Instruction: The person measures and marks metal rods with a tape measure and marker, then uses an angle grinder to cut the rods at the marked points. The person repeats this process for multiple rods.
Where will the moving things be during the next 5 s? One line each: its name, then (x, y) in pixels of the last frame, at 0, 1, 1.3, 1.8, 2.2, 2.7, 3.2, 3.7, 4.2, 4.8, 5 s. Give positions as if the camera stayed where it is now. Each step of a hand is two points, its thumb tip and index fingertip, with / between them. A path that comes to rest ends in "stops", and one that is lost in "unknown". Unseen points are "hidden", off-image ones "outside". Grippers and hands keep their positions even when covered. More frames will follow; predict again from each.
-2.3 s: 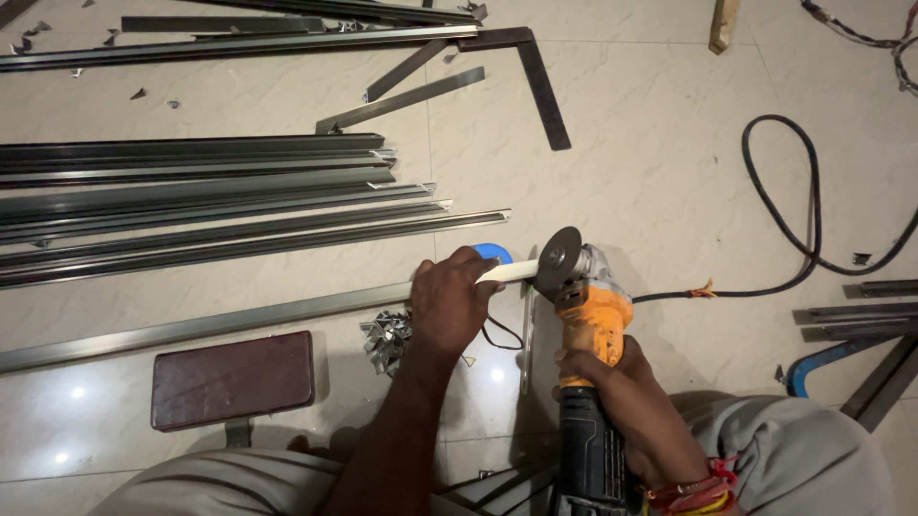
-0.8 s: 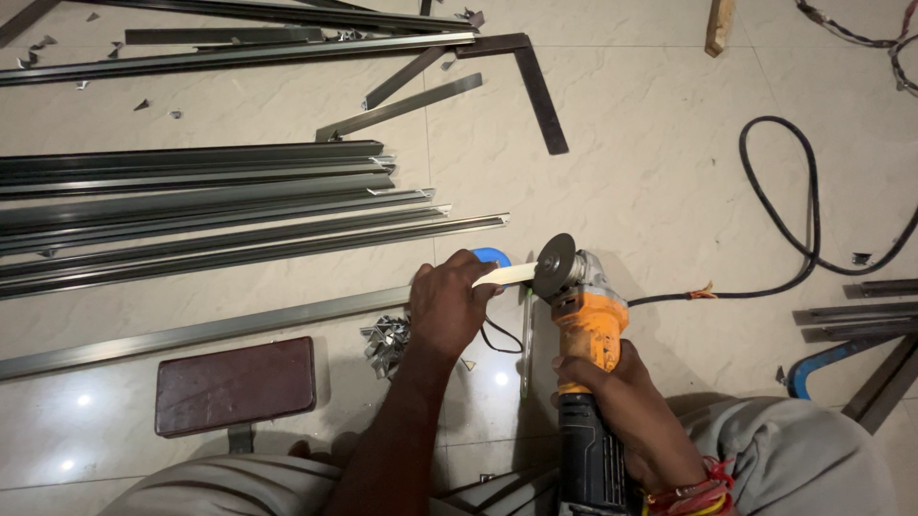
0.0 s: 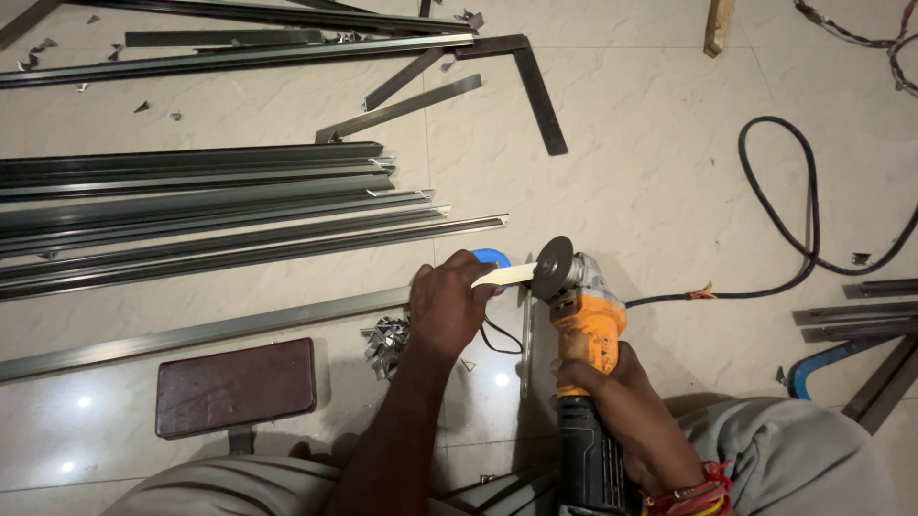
orange and black angle grinder: (587, 365) (584, 368) (582, 370) (611, 362) (585, 358) (580, 356) (590, 350) (588, 351) (589, 353) (580, 358) (580, 357)
long metal strip: (265, 322) (267, 321) (267, 322) (274, 319) (278, 312) (271, 314) (265, 300) (277, 301) (281, 309) stops
left hand: (498, 286)/(493, 272) (499, 285)/(494, 270) (498, 284)/(493, 270) (482, 288)/(487, 257) (466, 283)/(447, 258) (465, 285)/(436, 268) (468, 270)/(458, 263) (471, 267)/(469, 262) stops
right hand: (557, 364)/(570, 357) (555, 361)/(567, 357) (554, 369)/(565, 356) (594, 356)/(590, 351) (573, 347)/(560, 349) (569, 345)/(560, 346) (581, 341)/(570, 342) (580, 342)/(567, 345) (581, 344)/(568, 349) (570, 349)/(559, 354) (570, 349)/(557, 355)

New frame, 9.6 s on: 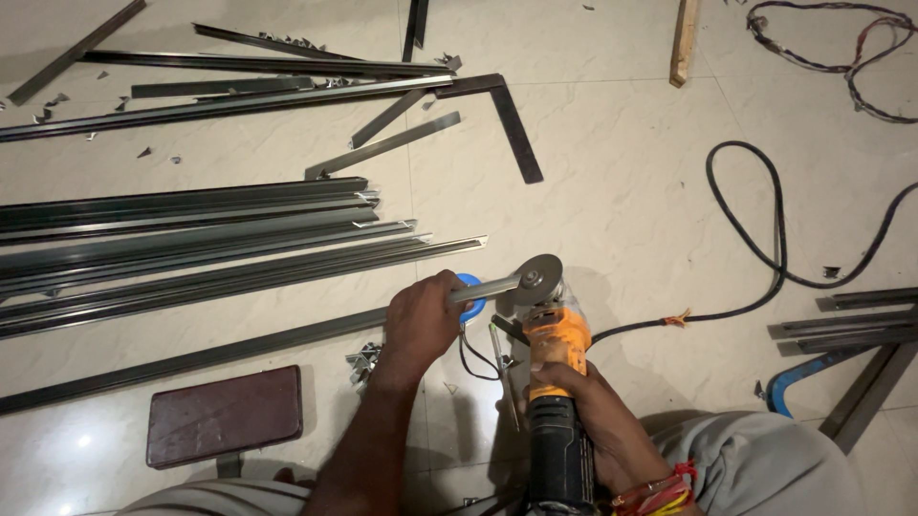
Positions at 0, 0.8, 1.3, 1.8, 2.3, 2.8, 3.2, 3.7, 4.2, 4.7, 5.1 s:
orange and black angle grinder: (556, 371) (555, 374) (589, 365) (578, 369) (577, 370) (577, 369) (608, 345) (635, 319) (673, 270) (667, 271) (666, 275)
long metal strip: (261, 344) (260, 346) (257, 340) (255, 340) (256, 339) (256, 329) (232, 346) stops
left hand: (466, 295)/(460, 295) (465, 297)/(461, 294) (474, 298)/(465, 288) (470, 291)/(460, 281) (472, 292)/(464, 279) (469, 286)/(461, 274) (512, 349)/(517, 294) (613, 441)/(662, 381) (479, 318)/(462, 272) (433, 297)/(407, 304) (445, 301)/(407, 303)
right hand: (537, 367)/(530, 372) (537, 373)/(532, 369) (571, 359)/(564, 360) (558, 369)/(556, 362) (555, 374)/(552, 363) (559, 369)/(555, 361) (593, 329)/(578, 339) (625, 294)/(604, 305) (675, 244)/(640, 250) (672, 249)/(632, 256) (669, 248)/(632, 260)

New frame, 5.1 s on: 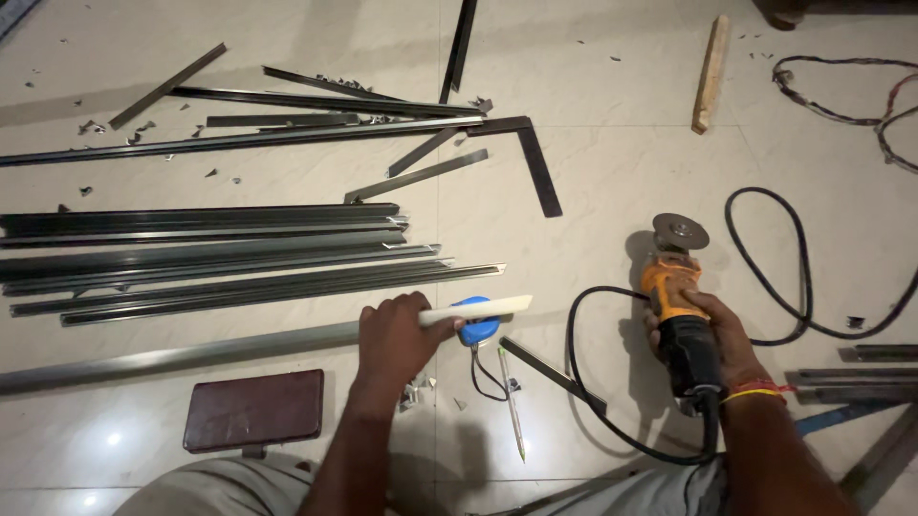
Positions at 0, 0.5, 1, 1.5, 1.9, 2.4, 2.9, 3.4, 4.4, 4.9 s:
long metal strip: (264, 344) (245, 353) (259, 347) stops
short mitred metal channel: (281, 294) (281, 294) (281, 294) (281, 294) (276, 298) (262, 298) (243, 361) (268, 345) (267, 334) (279, 336)
white pen with green tip: (512, 404) (512, 404) (499, 388) (515, 422) (516, 420) (520, 422) (570, 297) (558, 299) (536, 298) (536, 296)
left hand: (462, 324)/(426, 323) (444, 317)/(438, 310) (444, 282)/(435, 280) (418, 276)/(423, 273) (423, 280)/(426, 281) (404, 269)/(437, 237) (436, 326)/(444, 314) (439, 337)/(449, 311) (437, 326)/(445, 323) (437, 329)/(449, 312)
right hand: (687, 287)/(650, 298) (660, 319)/(692, 328) (514, 405)/(533, 406) (531, 439)/(548, 445) (535, 441)/(543, 436) (528, 414)/(530, 411) (551, 299)/(542, 299) (534, 303)/(528, 313) (508, 326)/(512, 300) (514, 320)/(516, 298)

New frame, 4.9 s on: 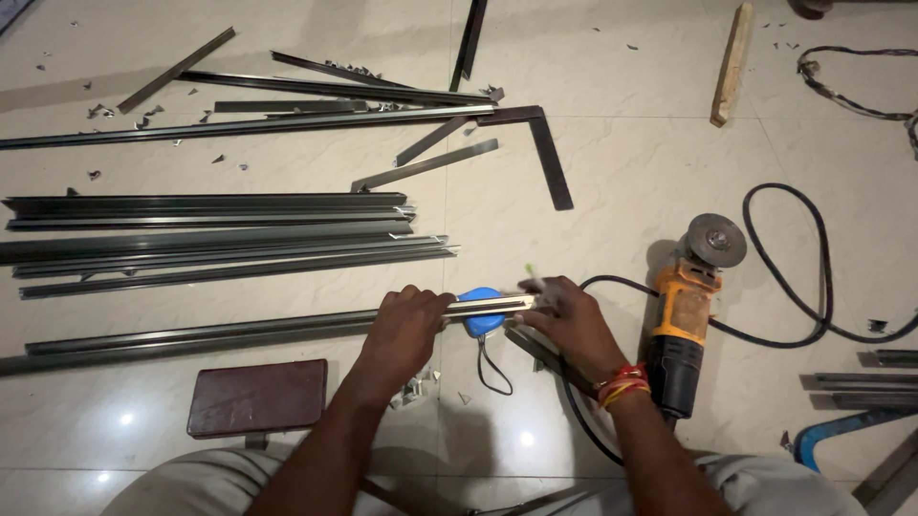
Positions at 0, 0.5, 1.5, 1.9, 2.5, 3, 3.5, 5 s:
long metal strip: (270, 337) (276, 333) (278, 333) (277, 332) (276, 333) (273, 333) (273, 315) (332, 340)
short mitred metal channel: (283, 325) (284, 323) (285, 322) (286, 323) (284, 325) (287, 323) (285, 300) (594, 311)
white pen with green tip: (545, 291) (572, 291) (568, 291) (568, 291) (569, 290) (571, 288) (574, 295) hidden
left hand: (443, 321)/(455, 304) (453, 319)/(455, 305) (455, 318)/(456, 308) (458, 317)/(459, 307) (459, 318)/(459, 306) (457, 320)/(460, 307) (475, 293)/(477, 275) (514, 335)/(496, 319)
right hand: (520, 314)/(524, 292) (549, 291)/(540, 305) (546, 291)/(537, 310) (548, 291)/(538, 310) (547, 291)/(544, 307) (550, 288)/(540, 307) (550, 282)/(528, 309) (820, 283)/(817, 299)

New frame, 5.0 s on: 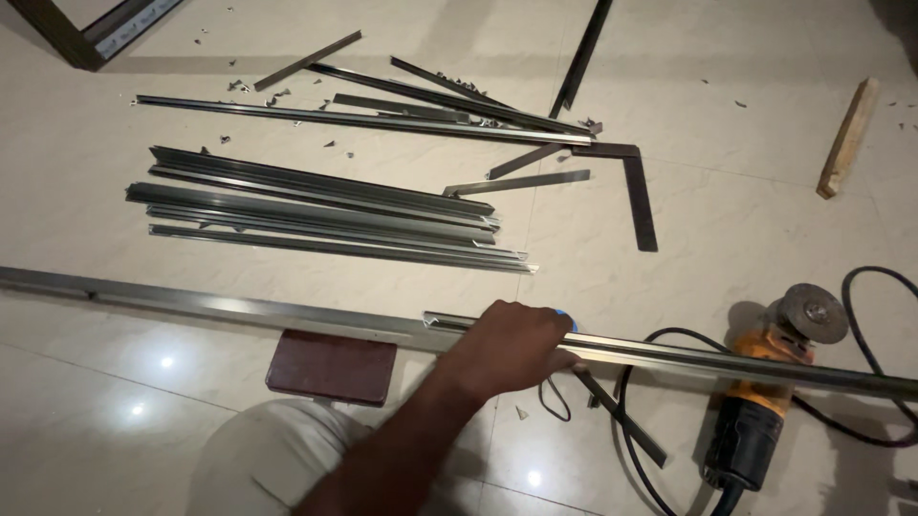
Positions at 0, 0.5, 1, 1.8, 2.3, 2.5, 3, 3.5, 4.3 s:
long metal strip: (409, 328) (409, 329) (410, 325) (525, 337) (527, 335) (525, 336) (424, 325) (463, 342) (449, 342)
short mitred metal channel: (674, 357) (670, 357) (672, 355) (654, 344) (644, 344) (641, 346) (718, 361) (730, 384) (733, 382)
white pen with green tip: hidden hidden hidden outside outside outside hidden hidden (561, 306)
left hand: (576, 364)/(558, 345) (570, 359)/(551, 347) (549, 351)/(536, 343) (506, 343)/(502, 330) (496, 340)/(491, 325) (496, 341)/(491, 326) (542, 351)/(539, 351) (630, 381)/(625, 371) (656, 388)/(645, 351)

